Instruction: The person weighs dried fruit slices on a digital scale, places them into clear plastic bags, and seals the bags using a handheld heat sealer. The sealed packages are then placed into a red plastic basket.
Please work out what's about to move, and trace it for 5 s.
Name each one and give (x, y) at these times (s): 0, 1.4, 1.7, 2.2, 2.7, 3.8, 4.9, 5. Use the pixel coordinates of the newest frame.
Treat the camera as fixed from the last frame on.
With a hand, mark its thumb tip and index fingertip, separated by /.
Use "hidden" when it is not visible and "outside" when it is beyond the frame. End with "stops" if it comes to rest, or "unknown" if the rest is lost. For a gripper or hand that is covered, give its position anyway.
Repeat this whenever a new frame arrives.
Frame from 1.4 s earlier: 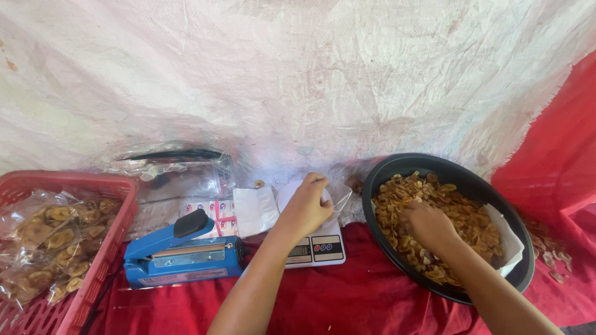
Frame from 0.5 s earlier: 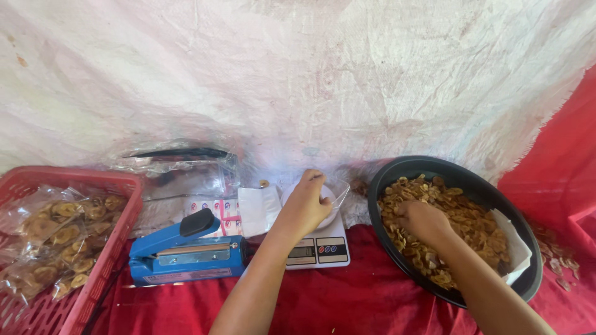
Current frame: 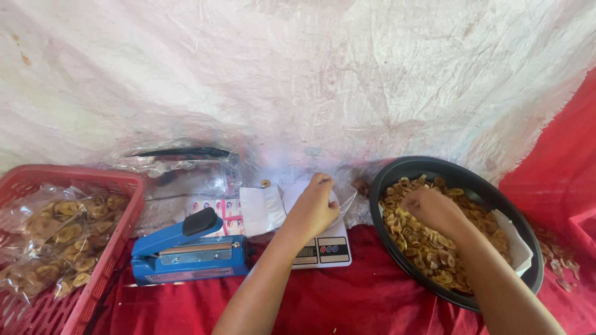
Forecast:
right hand: (408, 207)/(404, 204) (433, 201)/(428, 195) (415, 236)/(423, 229) (388, 184)/(389, 179) (453, 199)/(474, 190) (436, 227)/(436, 216) (438, 215)/(437, 208) (448, 212)/(446, 205)

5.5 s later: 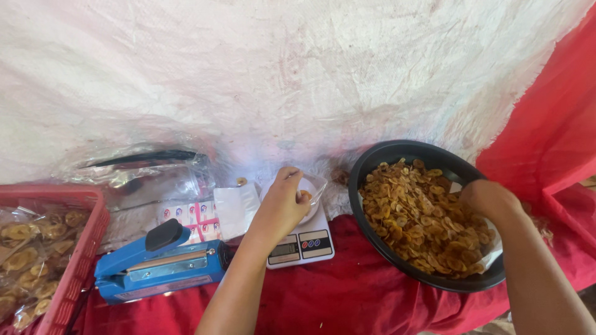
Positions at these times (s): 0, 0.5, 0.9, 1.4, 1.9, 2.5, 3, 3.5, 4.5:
clear plastic bag: (311, 192) (317, 195) (329, 196) (315, 191) (326, 195) (318, 196) (320, 194) (316, 198) (322, 194)
left hand: (306, 196)/(300, 176) (311, 200)/(309, 180) (319, 203)/(319, 183) (310, 195)/(308, 174) (316, 203)/(317, 182) (312, 200)/(312, 178) (313, 200)/(313, 179) (313, 201)/(311, 179) (317, 202)/(315, 182)
right hand: (465, 199)/(468, 200) (448, 213)/(449, 208) (366, 187)/(362, 176) (396, 190)/(391, 176) (369, 184)/(367, 176) (397, 192)/(390, 180) (367, 173)/(360, 168) (321, 176)/(312, 163) (369, 194)/(367, 189)

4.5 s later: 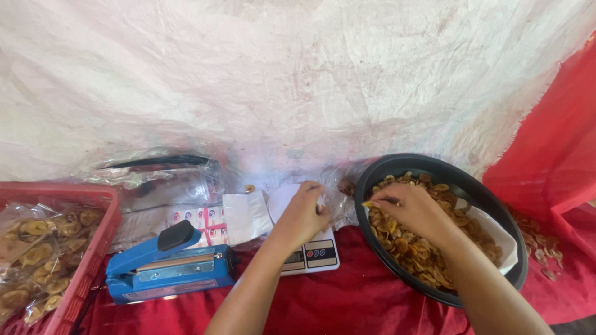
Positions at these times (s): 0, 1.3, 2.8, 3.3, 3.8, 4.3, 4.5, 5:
right hand: (378, 204)/(375, 199) (355, 197)/(347, 186) (334, 196)/(339, 195) (427, 169)/(435, 166) (420, 220)/(423, 203) (422, 196)/(410, 190) (418, 201)/(413, 194) (414, 208)/(415, 208)

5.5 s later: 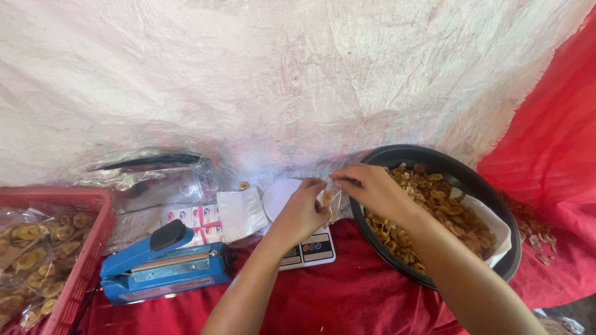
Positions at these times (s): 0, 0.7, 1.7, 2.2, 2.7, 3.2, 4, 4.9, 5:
clear plastic bag: (327, 202) (317, 197) (304, 192) (306, 191) (310, 195) (314, 198) (300, 193) (317, 198) (320, 198)
left hand: (326, 211)/(326, 185) (317, 203)/(317, 179) (304, 199)/(302, 175) (306, 196)/(304, 174) (310, 205)/(309, 179) (315, 206)/(315, 181) (302, 196)/(297, 174) (318, 204)/(316, 181) (319, 206)/(318, 183)
right hand: (340, 183)/(336, 173) (366, 192)/(360, 185) (401, 208)/(392, 193) (406, 210)/(395, 203) (396, 196)/(390, 189) (331, 189)/(322, 177) (401, 204)/(404, 196) (390, 198)/(393, 195) (385, 190)/(389, 187)

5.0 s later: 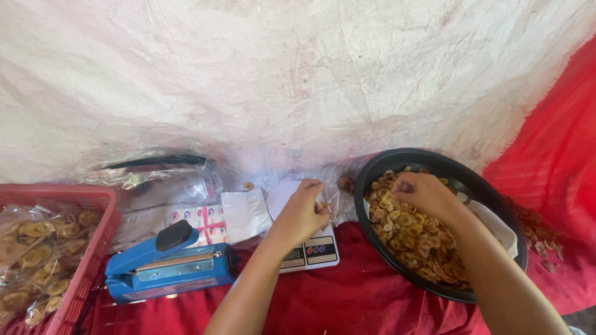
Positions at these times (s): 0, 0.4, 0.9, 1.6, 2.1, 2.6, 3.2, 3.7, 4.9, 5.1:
clear plastic bag: (326, 202) (327, 207) (318, 202) (326, 207) (317, 200) (324, 209) (318, 202) (334, 212) (322, 205) (321, 202)
left hand: (326, 211)/(325, 187) (326, 214)/(326, 188) (320, 207)/(318, 185) (325, 213)/(327, 187) (316, 207)/(316, 183) (324, 216)/(326, 190) (316, 209)/(318, 184) (332, 221)/(335, 197) (318, 213)/(320, 185) (318, 213)/(319, 185)
right hand: (392, 196)/(396, 193) (342, 199)/(336, 191) (407, 223)/(407, 214) (336, 203)/(327, 195) (415, 235)/(413, 226) (339, 203)/(333, 195) (408, 235)/(412, 233) (367, 203)/(360, 195) (408, 235)/(404, 231) (413, 211)/(405, 197)

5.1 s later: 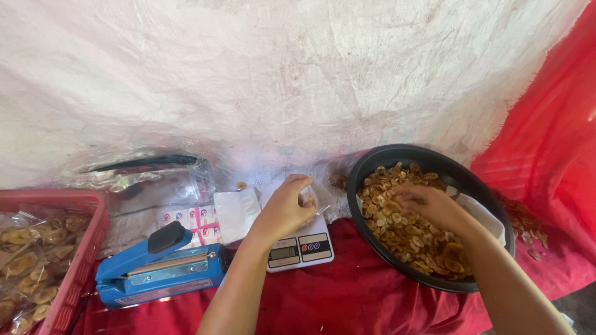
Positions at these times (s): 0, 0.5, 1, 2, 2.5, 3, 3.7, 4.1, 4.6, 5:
clear plastic bag: (314, 198) (319, 201) (329, 205) (327, 205) (330, 206) (325, 202) (308, 195) (294, 193) (295, 194) (294, 200)
left hand: (312, 210)/(312, 182) (315, 210)/(316, 184) (323, 215)/(325, 188) (322, 214)/(324, 187) (324, 216)/(326, 188) (318, 211)/(321, 184) (296, 206)/(308, 187) (288, 196)/(297, 183) (294, 194)/(301, 190) (286, 164)/(292, 162)
right hand: (405, 204)/(397, 191) (415, 215)/(416, 210) (376, 184)/(372, 180) (404, 208)/(403, 205) (368, 194)/(362, 186) (409, 223)/(408, 218) (320, 187)/(322, 187) (307, 203)/(302, 192) (335, 208)/(331, 198) (366, 216)/(362, 207)

